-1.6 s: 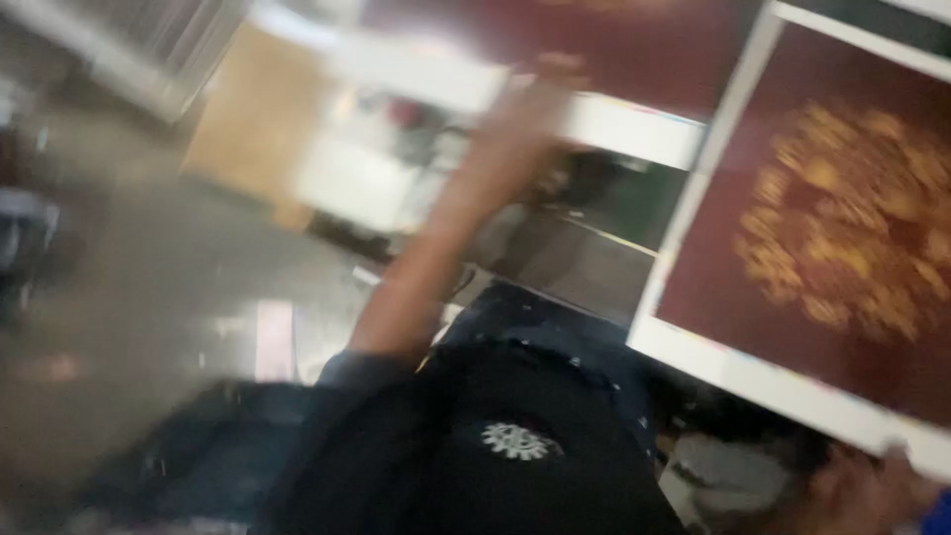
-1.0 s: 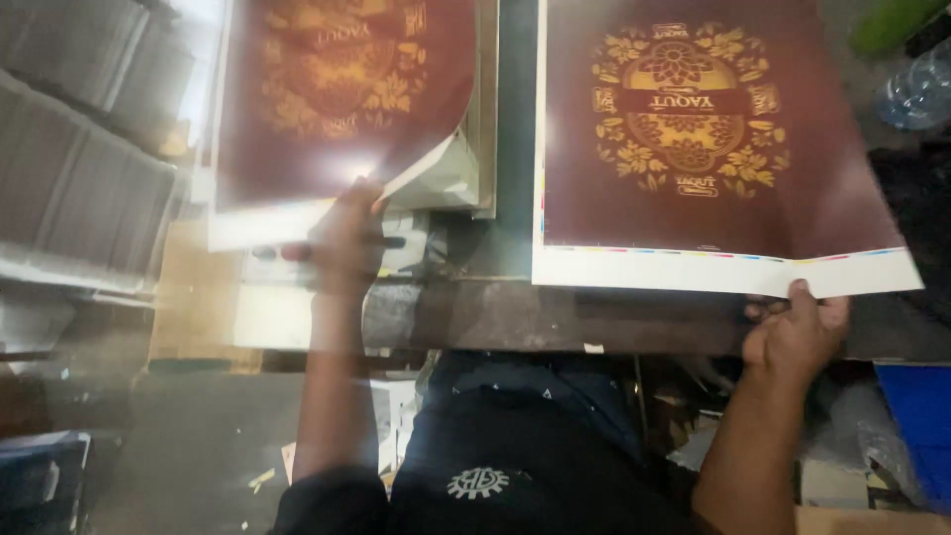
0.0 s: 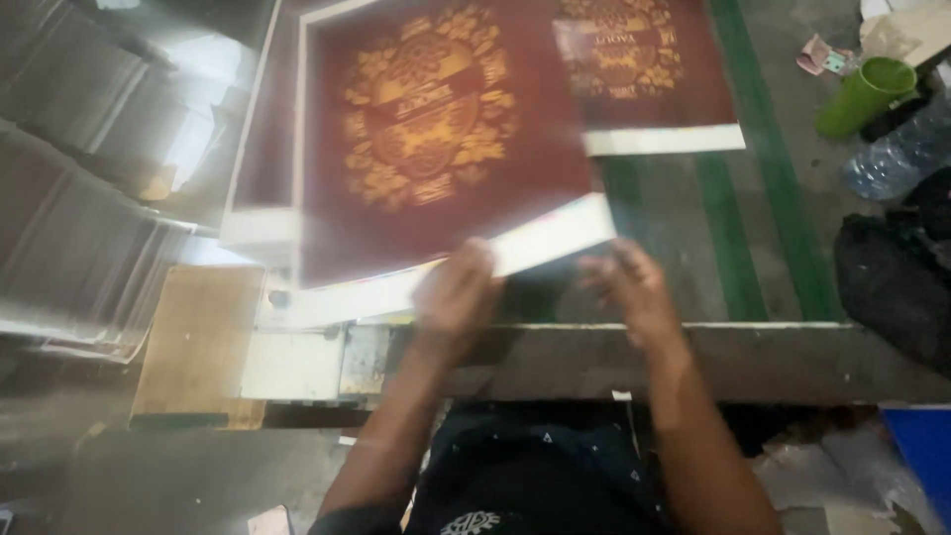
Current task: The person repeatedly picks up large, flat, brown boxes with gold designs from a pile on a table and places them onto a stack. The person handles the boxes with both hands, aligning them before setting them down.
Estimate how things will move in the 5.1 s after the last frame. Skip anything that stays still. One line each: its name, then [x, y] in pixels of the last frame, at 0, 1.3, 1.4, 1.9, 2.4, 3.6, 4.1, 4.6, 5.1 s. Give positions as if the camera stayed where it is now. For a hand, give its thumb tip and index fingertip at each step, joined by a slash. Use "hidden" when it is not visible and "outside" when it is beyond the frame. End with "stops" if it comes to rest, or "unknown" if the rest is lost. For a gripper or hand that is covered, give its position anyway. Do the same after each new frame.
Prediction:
maroon sheet with gold design: [431, 107] [630, 153] [627, 138] [633, 91] hidden hidden hidden hidden hidden
maroon sheet with gold design: [267, 126] [360, 106] [358, 106] [442, 164] [628, 191] [643, 152] [643, 152] [643, 152] hidden
maroon sheet with gold design: hidden hidden hidden [283, 117] [283, 117] [441, 145] [533, 177] [654, 233] [636, 190]
maroon sheet with gold design: hidden hidden hidden hidden hidden [295, 141] [295, 141] [295, 141] [386, 130]
left hand: [495, 272]/[490, 255] [406, 236]/[394, 237] [394, 222]/[390, 221] [559, 314]/[558, 293] [434, 237]/[407, 197] [515, 302]/[522, 286] [448, 256]/[450, 251] [403, 226]/[388, 204] [398, 215]/[397, 221]
right hand: [611, 261]/[609, 233] [725, 260]/[730, 248] [720, 244]/[722, 236] [603, 305]/[598, 279] [768, 357]/[782, 334] [618, 320]/[624, 293] [701, 351]/[705, 325] [790, 421]/[795, 399] [753, 336]/[756, 319]

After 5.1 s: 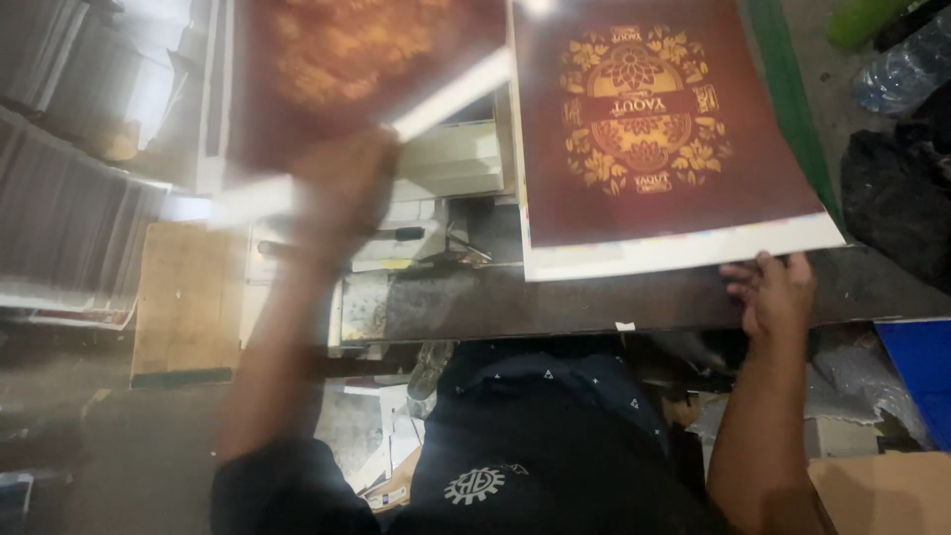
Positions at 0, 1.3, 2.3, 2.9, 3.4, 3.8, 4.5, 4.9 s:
maroon sheet with gold design: [639, 107] [723, 30] hidden hidden hidden hidden hidden hidden
maroon sheet with gold design: [364, 37] [650, 157] [620, 25] [620, 25] [620, 25] [620, 25] hidden hidden
maroon sheet with gold design: [468, 113] [468, 113] [404, 66] [518, 107] [662, 167] [651, 177] [648, 56] [648, 56]
maroon sheet with gold design: hidden hidden [242, 61] [242, 61] [242, 61] [351, 40] [408, 68] [477, 86]
left hand: [388, 148]/[387, 155] [410, 168]/[390, 117] [485, 240]/[487, 227] [482, 210]/[477, 207] [420, 163]/[399, 114] [385, 124]/[384, 132] [524, 258]/[517, 241] [575, 284]/[566, 264]
right hand: [763, 253]/[766, 236] [796, 335]/[799, 320] [737, 269]/[747, 250] [707, 273]/[710, 253] [820, 343]/[821, 332] [799, 345]/[804, 332] [707, 274]/[710, 253] [646, 265]/[641, 257]

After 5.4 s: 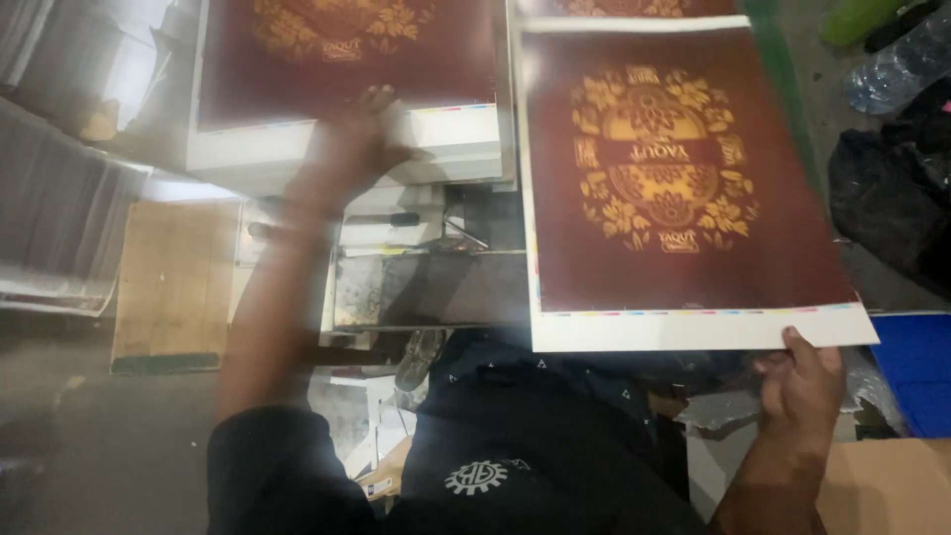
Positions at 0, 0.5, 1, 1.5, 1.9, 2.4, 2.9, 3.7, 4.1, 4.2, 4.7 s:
maroon sheet with gold design: [658, 156] [658, 178] [640, 100] [670, 20] [670, 20] [670, 20] hidden hidden hidden hidden hidden
maroon sheet with gold design: [345, 27] [333, 36] [368, 37] [463, 83] [557, 114] [661, 177] [648, 150] [702, 48] stops
maroon sheet with gold design: hidden [200, 54] [200, 54] [200, 54] [200, 54] [200, 54] [369, 47] [467, 84] [580, 122] [609, 138] [654, 183]
maroon sheet with gold design: hidden hidden hidden hidden hidden hidden [227, 67] [227, 67] [227, 67] [227, 67] [344, 39]
left hand: [418, 158]/[394, 96] [382, 109]/[375, 118] [439, 187]/[435, 177] [577, 292]/[580, 262] [448, 171]/[447, 169] [399, 146]/[373, 132] [415, 183]/[415, 182] [568, 291]/[575, 258] [442, 163]/[433, 134] [419, 159]/[399, 110] [371, 108]/[364, 110]
right hand: [785, 329]/[796, 310] [784, 347]/[789, 338] [754, 247]/[752, 238] [617, 278]/[612, 250] [732, 287]/[735, 270] [796, 352]/[803, 337] [761, 313]/[765, 296] [612, 271]/[606, 254] [730, 303]/[736, 285] [755, 320]/[761, 301] [779, 356]/[785, 342]

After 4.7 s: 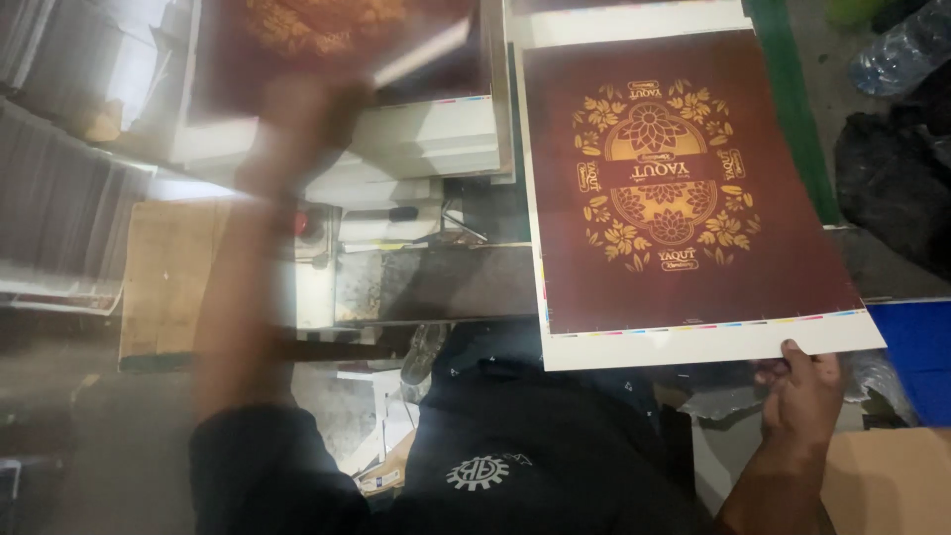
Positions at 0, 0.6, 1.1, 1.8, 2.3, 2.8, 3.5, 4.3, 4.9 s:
maroon sheet with gold design: [658, 171] [630, 86] [637, 61] [651, 14] hidden hidden hidden hidden hidden
maroon sheet with gold design: [334, 27] [352, 56] [450, 95] [672, 155] [668, 158] [654, 74] [767, 62] hidden hidden
maroon sheet with gold design: [453, 77] [453, 77] [453, 77] [453, 77] [362, 36] outside [579, 49] [672, 163] [659, 85]
maroon sheet with gold design: hidden hidden hidden hidden hidden [459, 62] [459, 62] outside [396, 20]
left hand: [369, 101]/[362, 103] [460, 223]/[455, 211] [592, 294]/[583, 276] [416, 140]/[363, 90] [395, 143]/[360, 119] [355, 110]/[352, 102] [490, 216]/[483, 195] [385, 126]/[379, 107] [424, 195]/[422, 176]
right hand: [788, 343]/[794, 329] [751, 255]/[761, 236] [677, 264]/[672, 265] [804, 338]/[816, 321] [790, 326]/[803, 308] [763, 239]/[782, 217] [686, 246]/[695, 228] [767, 333]/[776, 315] [748, 231]/[748, 218]

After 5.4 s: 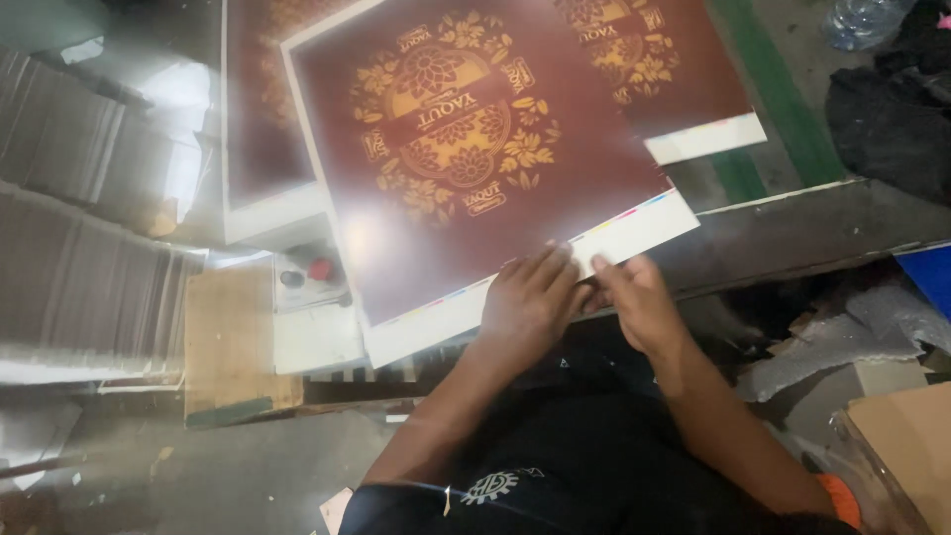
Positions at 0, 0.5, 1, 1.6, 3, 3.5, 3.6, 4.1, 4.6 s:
maroon sheet with gold design: [450, 119] [610, 120] [673, 162] [630, 88] [588, 8] hidden hidden hidden hidden
maroon sheet with gold design: [264, 111] [264, 111] [350, 50] [351, 69] [656, 168] [630, 141] [623, 124] outside outside
maroon sheet with gold design: hidden hidden hidden [237, 110] [237, 110] [343, 89] [342, 94] [353, 123] [531, 112]
left hand: [581, 290]/[570, 268] [423, 194]/[393, 159] [412, 188]/[380, 160] [423, 211]/[418, 203] [400, 189]/[383, 172] [390, 202]/[393, 199] [402, 212]/[404, 206] [505, 259]/[493, 249] [458, 217]/[446, 199]
right hand: [603, 265]/[596, 246] [789, 277]/[798, 256] [823, 310]/[828, 297] [760, 202]/[761, 188] [846, 320]/[852, 303] [806, 271]/[816, 251] [791, 240]/[800, 220] [660, 263]/[662, 238] [752, 245]/[753, 228]

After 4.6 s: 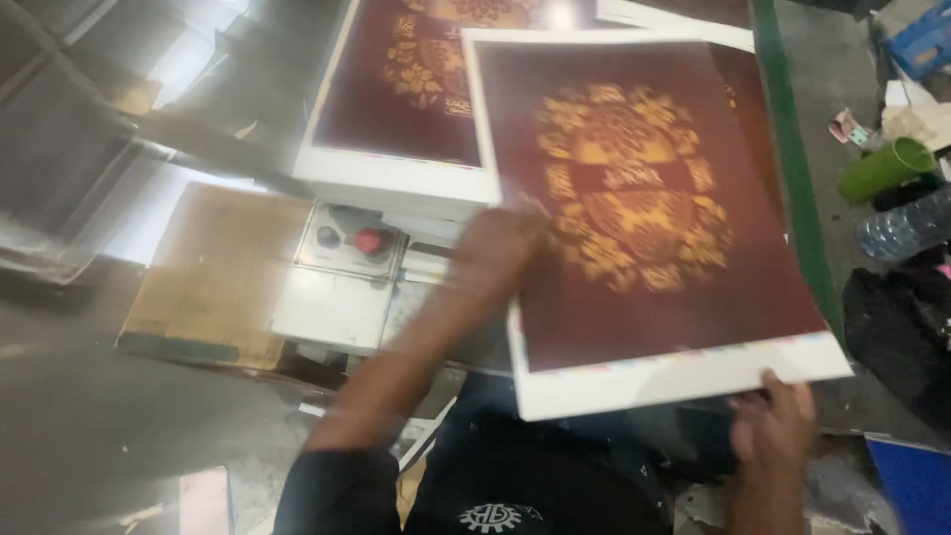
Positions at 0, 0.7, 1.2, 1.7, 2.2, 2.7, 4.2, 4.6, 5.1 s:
maroon sheet with gold design: [632, 181] [713, 284] [707, 231] [694, 163] [740, 118] [740, 118] hidden hidden hidden
maroon sheet with gold design: [409, 67] [409, 67] [523, 44] [537, 63] [633, 129] [706, 213] [847, 126] stops
maroon sheet with gold design: hidden hidden hidden [559, 171] [559, 171] [559, 171] [583, 140] [617, 165] [701, 245]
left hand: [552, 246]/[542, 225] [473, 168]/[470, 157] [477, 207]/[465, 183] [458, 179]/[461, 174] [614, 326]/[618, 289] [498, 226]/[469, 164] [617, 315]/[614, 292] [589, 300]/[592, 261] [511, 238]/[481, 185]
right hand: [767, 370]/[768, 355] [822, 467]/[830, 453] [791, 393]/[802, 378] [766, 303]/[768, 292] [656, 312]/[649, 302] [783, 404]/[792, 389] [648, 341]/[649, 312] [719, 354]/[720, 336] [788, 438]/[794, 419]

